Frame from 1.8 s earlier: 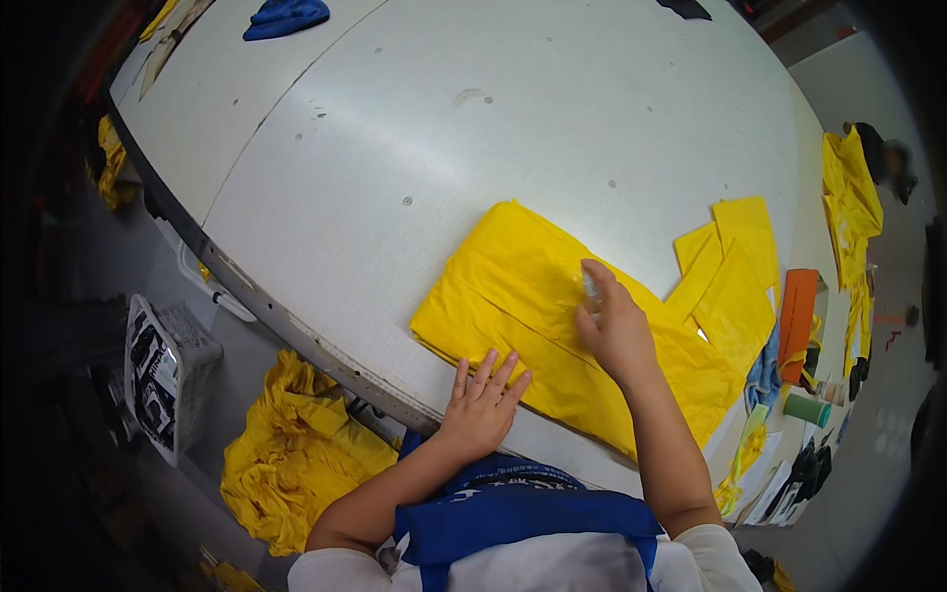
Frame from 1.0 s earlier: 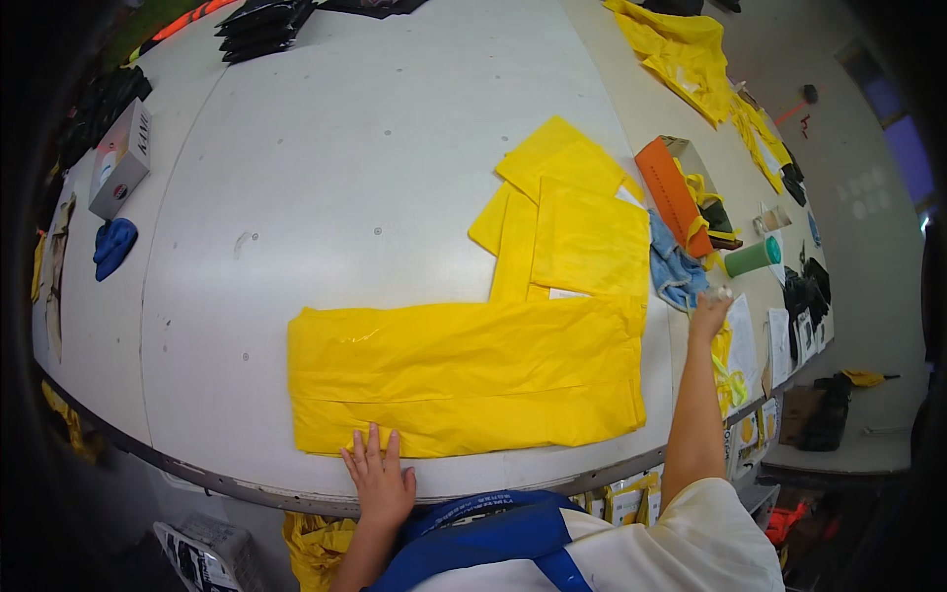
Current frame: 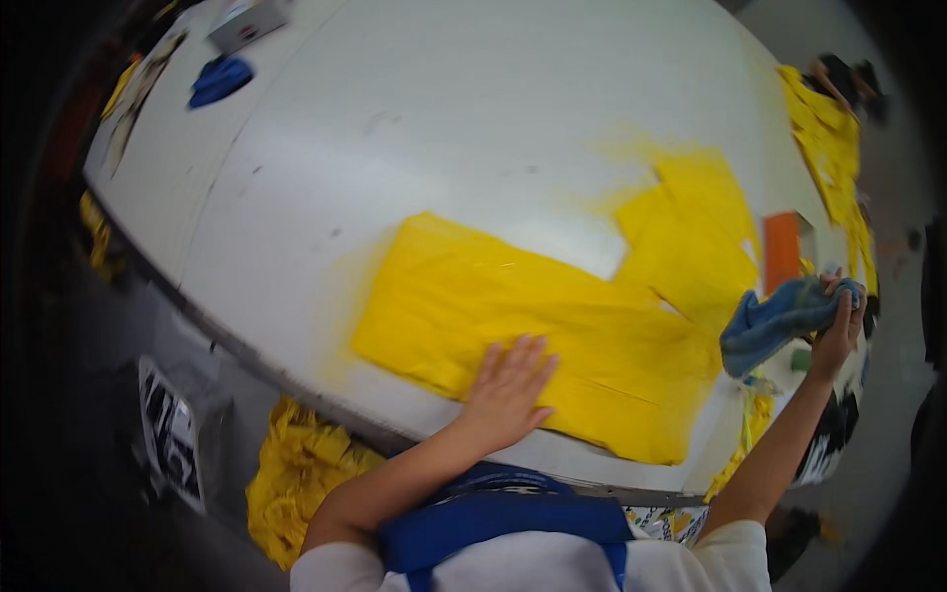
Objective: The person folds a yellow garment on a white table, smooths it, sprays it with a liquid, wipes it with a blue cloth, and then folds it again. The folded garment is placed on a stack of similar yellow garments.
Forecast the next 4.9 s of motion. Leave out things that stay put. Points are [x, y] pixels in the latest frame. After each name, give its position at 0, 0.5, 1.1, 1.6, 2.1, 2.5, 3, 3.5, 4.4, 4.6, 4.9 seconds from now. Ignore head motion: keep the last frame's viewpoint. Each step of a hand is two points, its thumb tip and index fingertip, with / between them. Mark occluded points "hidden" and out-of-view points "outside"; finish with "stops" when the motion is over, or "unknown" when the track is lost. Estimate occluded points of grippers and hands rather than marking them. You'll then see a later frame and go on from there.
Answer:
light blue cloth: [781, 321] [566, 258] [561, 258] [568, 265] [579, 265] [588, 266] [577, 268] [583, 269] [618, 277] [775, 300] [814, 270]
left hand: [545, 412]/[549, 360] [557, 402]/[553, 361] [554, 403]/[550, 365] [552, 402]/[550, 366] [551, 404]/[552, 364] [555, 401]/[550, 359] [551, 396]/[544, 360] [551, 396]/[544, 358] [545, 390]/[545, 342] [497, 358]/[494, 318] [390, 315]/[379, 275]
right hand: [825, 290]/[825, 271] [506, 309]/[487, 289] [503, 313]/[483, 291] [503, 314]/[483, 291] [522, 309]/[503, 282] [528, 309]/[509, 285] [498, 315]/[478, 294] [502, 316]/[481, 297] [663, 280]/[656, 262] [845, 260]/[848, 246] [875, 274]/[872, 270]

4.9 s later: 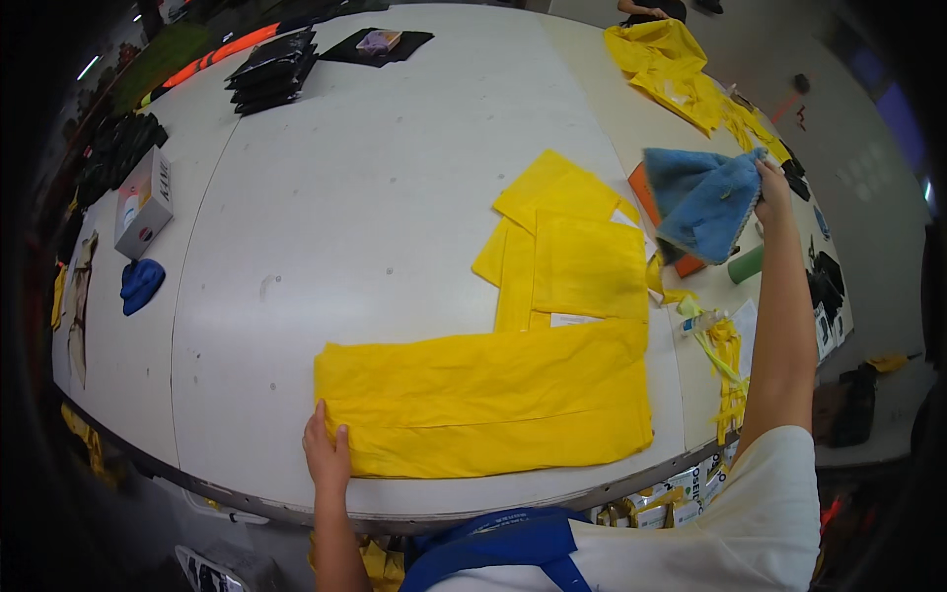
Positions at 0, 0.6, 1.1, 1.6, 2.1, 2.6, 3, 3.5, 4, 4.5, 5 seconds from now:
yellow garment: [488, 403] [485, 401] [504, 395] [535, 388] [537, 385] [474, 403] [508, 395] [518, 389] [498, 406] [513, 395] [619, 403]
light blue cloth: [701, 197] [698, 231] stops
yellow zippered pouch: [516, 278] [516, 278] [516, 278] [516, 278] [516, 278] [516, 278] [516, 278] [516, 278] [516, 278] [516, 278] [526, 310]
red thread snips: hidden hidden hidden [659, 438] [652, 437] [663, 412] stops
left hand: [345, 429]/[323, 402] [336, 417]/[329, 410] [444, 451]/[432, 410] [535, 461]/[532, 418] [491, 468]/[516, 433] [399, 442]/[388, 422] [481, 471]/[475, 457] [491, 451]/[489, 431] [498, 447]/[501, 439] [493, 463]/[491, 453] [511, 342]/[504, 325]
right hand: [761, 156]/[758, 154] [515, 420]/[535, 378] [489, 411]/[479, 386] [495, 416]/[489, 394] [645, 455]/[646, 442] [573, 390]/[588, 351] [569, 398]/[578, 374] [562, 404]/[545, 387] [518, 503]/[517, 450] [547, 466]/[561, 420] [637, 445]/[639, 406]

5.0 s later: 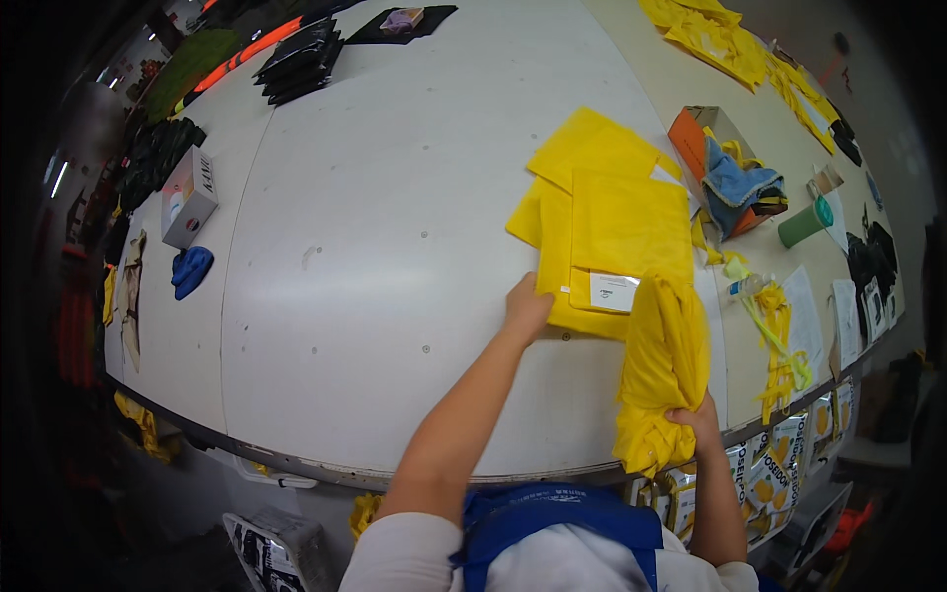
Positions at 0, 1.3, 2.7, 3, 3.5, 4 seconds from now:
yellow garment: [663, 370] [570, 364] [547, 418] [554, 426] [535, 425] [547, 417]
yellow zippered pouch: [558, 266] [442, 370] [423, 363] [435, 372] [419, 383] [496, 326]
left hand: [543, 300]/[537, 283] [444, 432]/[421, 408] [459, 446]/[461, 418] [495, 459]/[501, 435] [503, 387]/[502, 376] [488, 431]/[456, 400]
right hand: [670, 415]/[676, 372] [598, 405]/[597, 369] [572, 439]/[574, 387] [564, 441]/[567, 389] [551, 446]/[544, 395] [559, 406]/[569, 361]

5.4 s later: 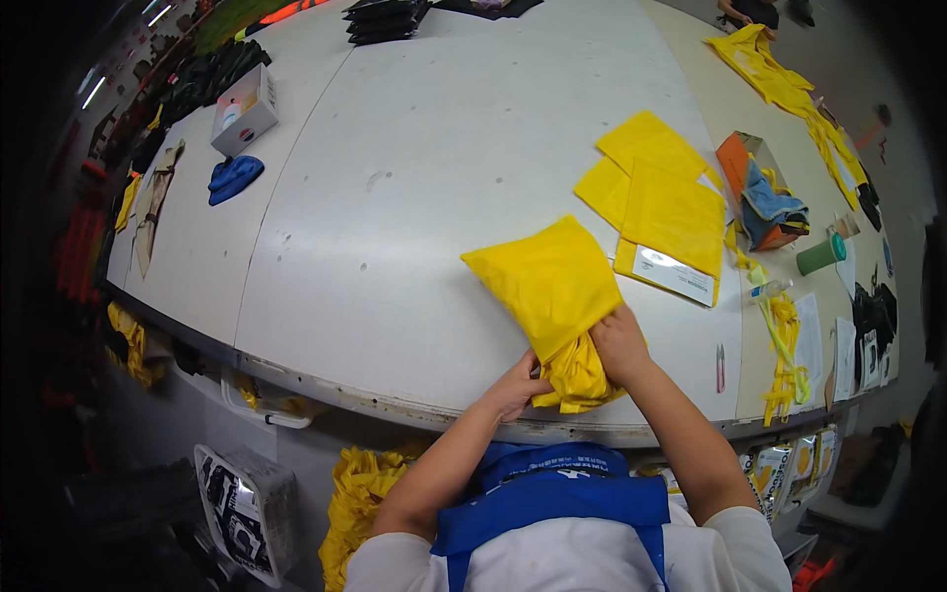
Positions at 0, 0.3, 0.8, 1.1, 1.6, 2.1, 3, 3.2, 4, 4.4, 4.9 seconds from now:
yellow garment: [574, 367] [549, 376] [594, 368] [549, 394] [555, 384] [513, 339] [561, 377] [557, 376] [562, 387] [565, 392] [574, 392]
yellow zippered pouch: [550, 284] [545, 292] [534, 300] [530, 297] [537, 297] [581, 282] [609, 405] [608, 402] [602, 405] [614, 408] [621, 410]
left hand: [559, 384]/[554, 345] [532, 375]/[539, 350] [529, 396]/[529, 363] [535, 394]/[526, 355] [544, 398]/[522, 361] [502, 369]/[490, 347] [527, 368]/[516, 352] [522, 360]/[518, 352] [556, 350]/[572, 344] [551, 379]/[564, 376] [576, 379]/[575, 379]
right hand: [587, 333]/[577, 309] [547, 353]/[544, 319] [514, 365]/[508, 342] [520, 347]/[513, 315] [535, 331]/[538, 304] [520, 344]/[547, 319] [581, 351]/[573, 324] [577, 348]/[568, 319] [586, 370]/[571, 319] [584, 365]/[571, 327] [594, 350]/[582, 319]

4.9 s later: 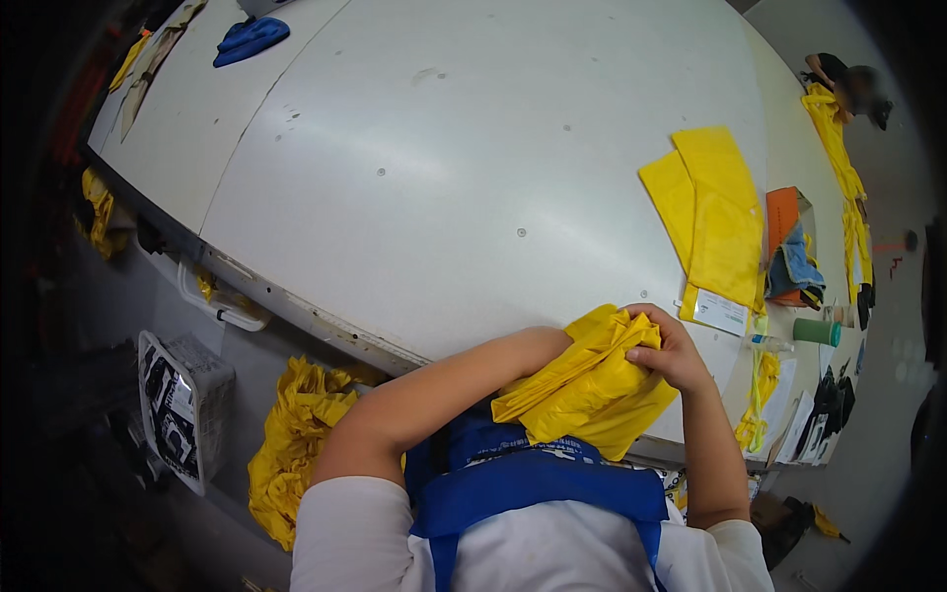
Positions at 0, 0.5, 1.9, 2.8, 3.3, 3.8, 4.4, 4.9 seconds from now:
yellow garment: [584, 385] [589, 375] [561, 379] [550, 364] [599, 311] [574, 340] [572, 317] hidden
yellow zippered pouch: [627, 419] [631, 411] [617, 394] [604, 381] [645, 332] [628, 331] [624, 334] [616, 339]
left hand: [585, 369]/[579, 365] [564, 353]/[567, 342] [556, 307]/[554, 302] [506, 357]/[505, 353] [560, 320]/[558, 316] [544, 341]/[539, 322] [543, 339]/[534, 316] [565, 336]/[561, 316]
right hand: [631, 356]/[625, 316] [632, 341]/[626, 304] [588, 344]/[582, 317] [594, 337]/[609, 298] [583, 365]/[591, 335] [563, 371]/[569, 347] [555, 356]/[571, 311] [544, 352]/[555, 304]

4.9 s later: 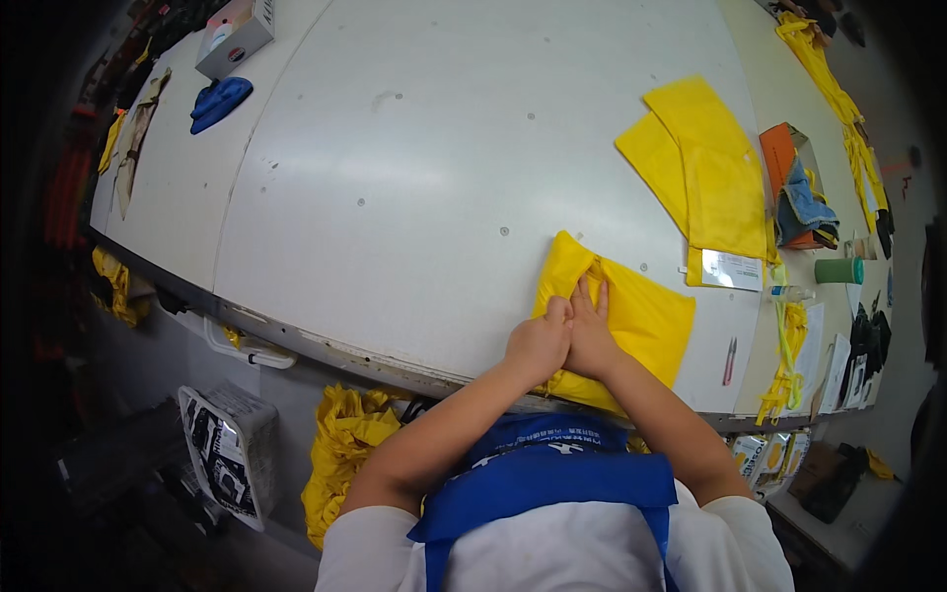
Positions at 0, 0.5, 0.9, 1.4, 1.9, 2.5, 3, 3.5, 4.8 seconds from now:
yellow zippered pouch: [621, 321] [625, 329] [619, 336] [626, 332] [621, 312] [613, 327] [615, 332] [611, 341] [597, 357]
left hand: [569, 326]/[562, 308] [600, 348]/[598, 326] [583, 326]/[576, 314] [582, 346]/[573, 323] [543, 393]/[559, 355] [581, 301]/[563, 279] [577, 307]/[552, 276] [571, 318]/[543, 288] [563, 340]/[532, 303]
right hand: [553, 345]/[556, 296] [573, 360]/[584, 315] [580, 395]/[584, 380] [581, 371]/[587, 366] [581, 311]/[589, 308] [611, 293]/[625, 261] [591, 342]/[596, 325] [588, 345]/[595, 335] [598, 290]/[600, 286]

